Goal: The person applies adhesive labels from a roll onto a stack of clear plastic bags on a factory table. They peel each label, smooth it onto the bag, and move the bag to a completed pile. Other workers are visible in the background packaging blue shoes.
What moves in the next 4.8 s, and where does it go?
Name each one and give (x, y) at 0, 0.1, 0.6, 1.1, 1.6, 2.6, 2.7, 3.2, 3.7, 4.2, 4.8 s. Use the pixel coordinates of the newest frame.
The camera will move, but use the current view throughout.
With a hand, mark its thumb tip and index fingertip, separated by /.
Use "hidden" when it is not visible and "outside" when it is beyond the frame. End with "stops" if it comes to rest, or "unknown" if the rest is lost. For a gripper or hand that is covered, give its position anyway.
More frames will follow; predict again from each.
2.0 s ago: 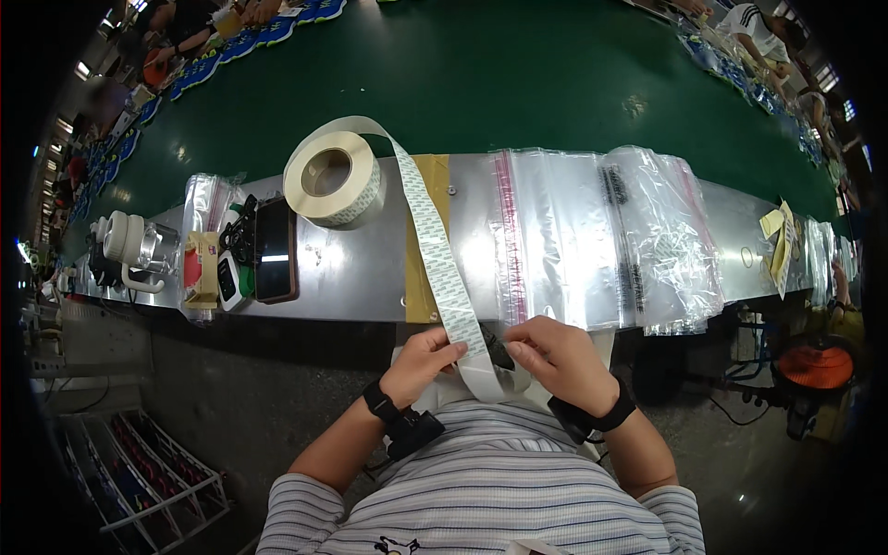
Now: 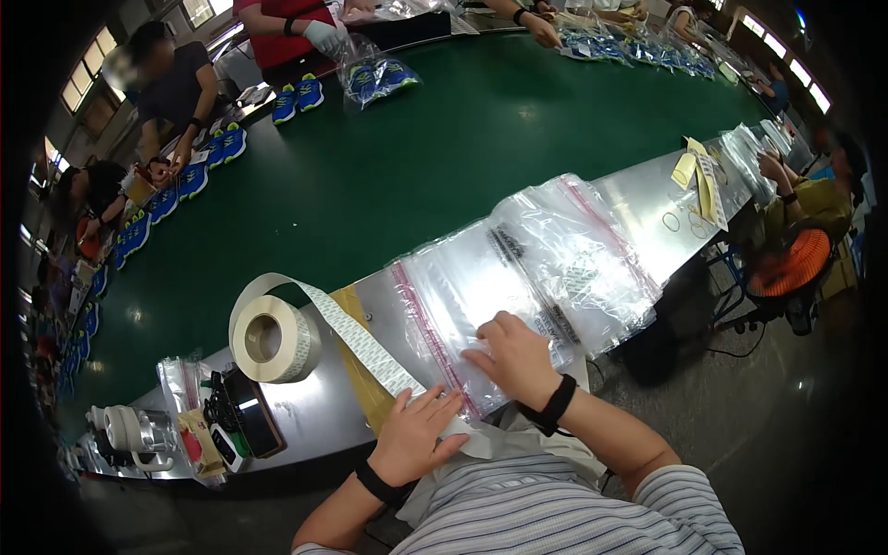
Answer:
clear plastic bag: (479, 314) (480, 313) (470, 314) (471, 311) (571, 250) (576, 261) stops
small white label: hidden hidden (462, 295) (486, 329) (517, 310) (579, 272) stops
left hand: (464, 439)/(459, 400) (465, 436)/(459, 400) (454, 293)/(491, 294) (451, 284)/(493, 292) (426, 322)/(436, 306) (551, 424)/(565, 394) (569, 434)/(587, 398) (551, 355)/(569, 359) (388, 363)/(428, 384) (444, 438)/(455, 433) (419, 440)/(415, 429)
right hand: (487, 337)/(499, 331) (473, 341)/(485, 335) (498, 317)/(493, 320) (503, 369)/(500, 332) (633, 275)/(631, 278) (727, 297)/(695, 312) (718, 292)/(673, 284) (696, 289)/(629, 283) (635, 329)/(554, 377) (472, 437)/(472, 425) (419, 438)/(421, 428)

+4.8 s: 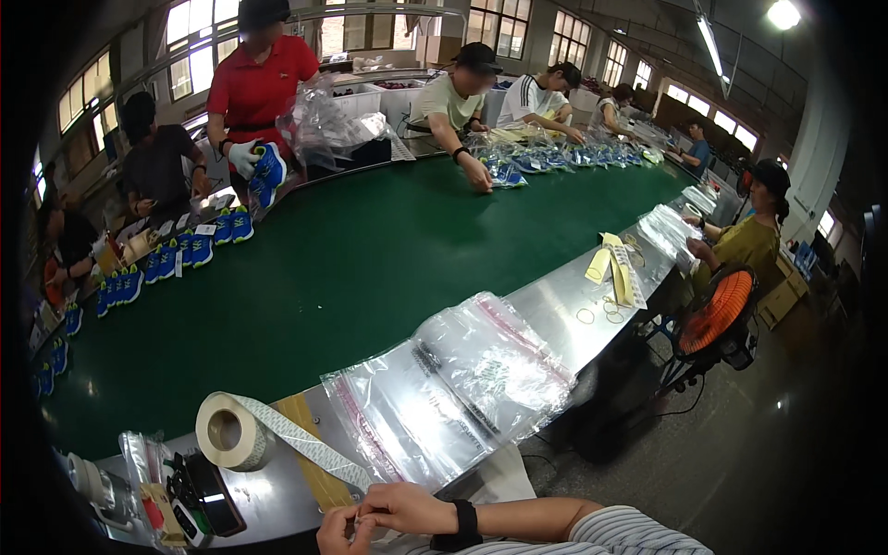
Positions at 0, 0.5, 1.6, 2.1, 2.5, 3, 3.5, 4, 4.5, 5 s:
left hand: (367, 520)/(363, 512) (361, 506)/(363, 493) (409, 504)/(396, 462) (386, 498)/(385, 467) (381, 498)/(381, 468) (392, 501)/(388, 457) (415, 511)/(389, 468) (414, 508)/(373, 449) (401, 503)/(378, 453) (353, 478)/(364, 465)
right hand: (366, 519)/(368, 512) (389, 494)/(403, 490) (408, 446)/(417, 438) (391, 443)/(400, 431) (399, 433)/(403, 426) (383, 441)/(392, 424) (400, 439)/(412, 431) (395, 428)/(406, 421) (388, 429)/(394, 418) (434, 384)/(436, 388)

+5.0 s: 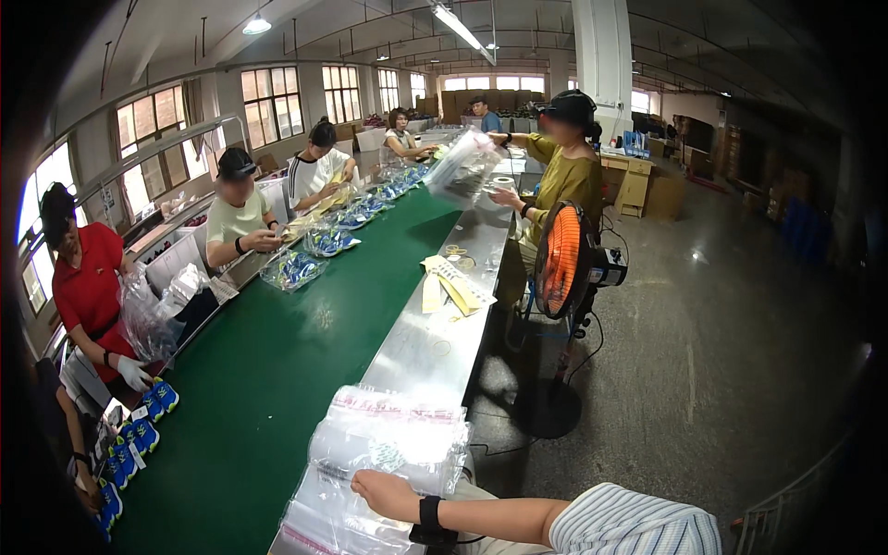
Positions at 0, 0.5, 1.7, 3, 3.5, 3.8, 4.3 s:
clear plastic bag: (347, 506) (357, 522) (358, 523) (385, 448) stops
small white label: hidden outside (367, 547) (364, 469) (364, 469) hidden hidden
small white label: hidden hidden hidden hidden outside outside (356, 515)
left hand: outside outside/(365, 545) (313, 531)/(348, 514) outside outside outside (337, 518)/(361, 505)
right hand: (352, 486)/(358, 487) (359, 515)/(364, 520) outside/(373, 535) outside outside (366, 536)/(368, 524) (367, 501)/(369, 502)

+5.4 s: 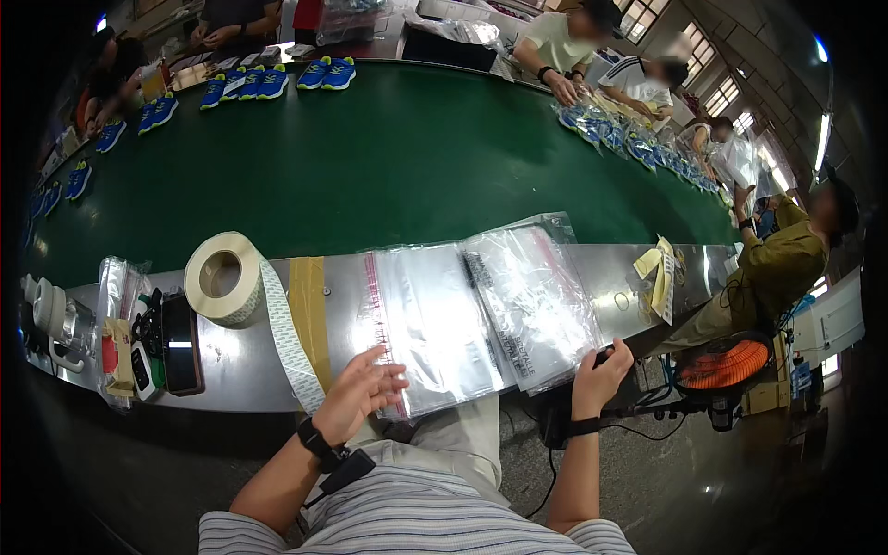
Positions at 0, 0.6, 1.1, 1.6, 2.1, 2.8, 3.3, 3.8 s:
clear plastic bag: (538, 298) (505, 313) stops
clear plastic bag: (434, 326) (434, 326) (434, 326) (434, 326) (434, 326) (434, 326) (422, 311) (440, 307)
small white label: hidden hidden hidden hidden hidden (397, 382) (430, 357) (456, 337)
left hand: (378, 370)/(382, 354) (351, 424)/(362, 421) (268, 308)/(288, 309) (370, 420)/(362, 403) (384, 408)/(378, 400) (400, 392)/(395, 372) (418, 397)/(406, 374) (465, 337)/(467, 334)
right hand: (591, 346)/(605, 335) (511, 345)/(527, 318) (391, 404)/(392, 406) (377, 414)/(380, 414) (381, 397)/(388, 398) (433, 367)/(437, 370) (467, 331)/(470, 328) (497, 320)/(491, 326)

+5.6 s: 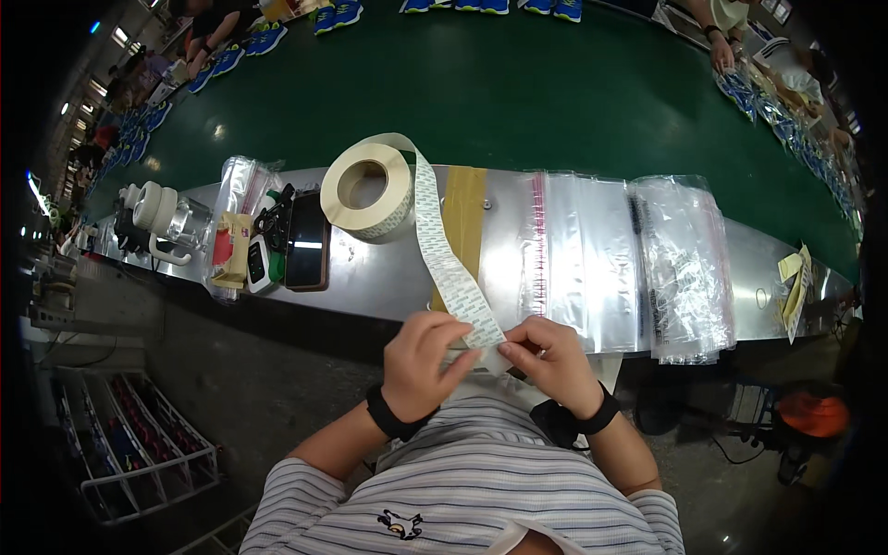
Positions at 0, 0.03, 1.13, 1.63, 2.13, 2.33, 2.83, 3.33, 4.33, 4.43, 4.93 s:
clear plastic bag: (583, 262) (583, 262) (580, 262) (586, 254) (584, 261) (624, 259) (694, 251) (687, 255) stops
clear plastic bag: hidden hidden hidden hidden hidden hidden (583, 262) (583, 262) (583, 262) (578, 244) (577, 246)
small white label: (478, 343) (478, 343) hidden (606, 281) hidden hidden hidden hidden hidden hidden hidden
small white label: hidden hidden hidden hidden hidden hidden hidden hidden (529, 305) (545, 305) (614, 302)
left hand: (470, 335)/(460, 313) (480, 347)/(473, 325) (551, 325)/(556, 294) (605, 260)/(613, 270) (546, 269)/(570, 303) (554, 275)/(559, 268) (432, 331)/(438, 336) (484, 323)/(497, 324) (520, 307)/(523, 290) (557, 346)/(554, 302) (594, 291)/(599, 290)
right hand: (501, 350)/(506, 346) (496, 352)/(502, 348) (605, 285)/(607, 289) (640, 275)/(634, 272) (584, 325)/(587, 309) (681, 296)/(673, 292) (664, 305)/(683, 283) (528, 362)/(522, 347) (575, 303)/(577, 299) (584, 286)/(600, 280) (620, 287)/(617, 283)

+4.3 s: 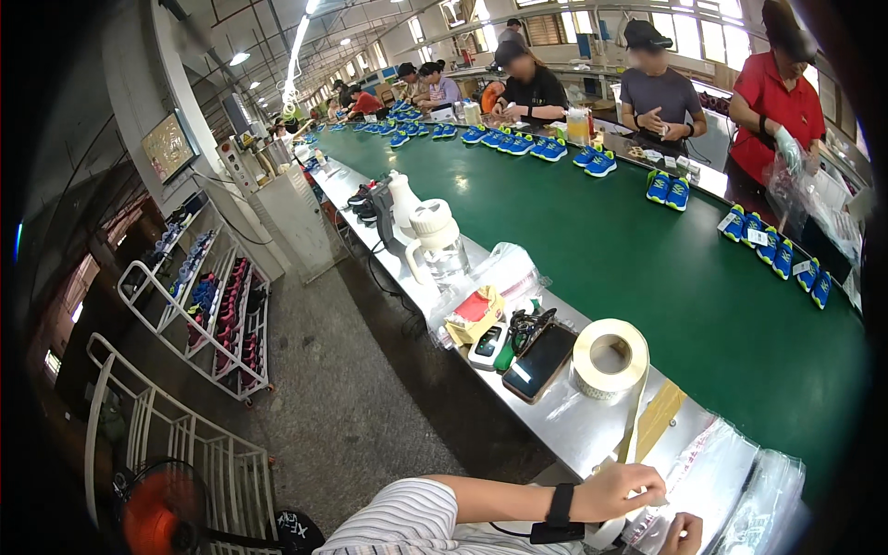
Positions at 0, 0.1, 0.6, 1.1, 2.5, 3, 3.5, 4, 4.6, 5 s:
roll of adhesive labels: (610, 359) (610, 359) (610, 359) (610, 359) (634, 370) (640, 370) (662, 384) stops
clear plastic bag: (701, 486) (704, 479) (699, 480) (696, 485) (752, 528) stops
clear plastic bag: hidden hidden hidden hidden (702, 496) (702, 496) (702, 496) (703, 485) (701, 486) (700, 476)
small white label: (658, 502) (666, 507) (700, 529) hidden hidden hidden hidden hidden hidden hidden
small white label: hidden hidden hidden hidden hidden hidden hidden hidden (708, 482) (684, 489)
left hand: (653, 500)/(660, 491) (647, 540)/(666, 510) (696, 514)/(695, 517) (704, 500)/(705, 511) (595, 519)/(593, 528) (588, 443)/(596, 441) (611, 481)/(605, 484) (611, 539)/(649, 505) (708, 469)/(713, 494) (703, 475)/(697, 505)
right hand: (676, 518)/(677, 517) (686, 511)/(697, 512) (702, 525)/(702, 522) (693, 524)/(706, 512) (628, 519)/(625, 517) (624, 530)/(625, 527) (619, 501)/(623, 501) (669, 494)/(684, 497) (696, 504)/(693, 504) (672, 514)/(694, 499)

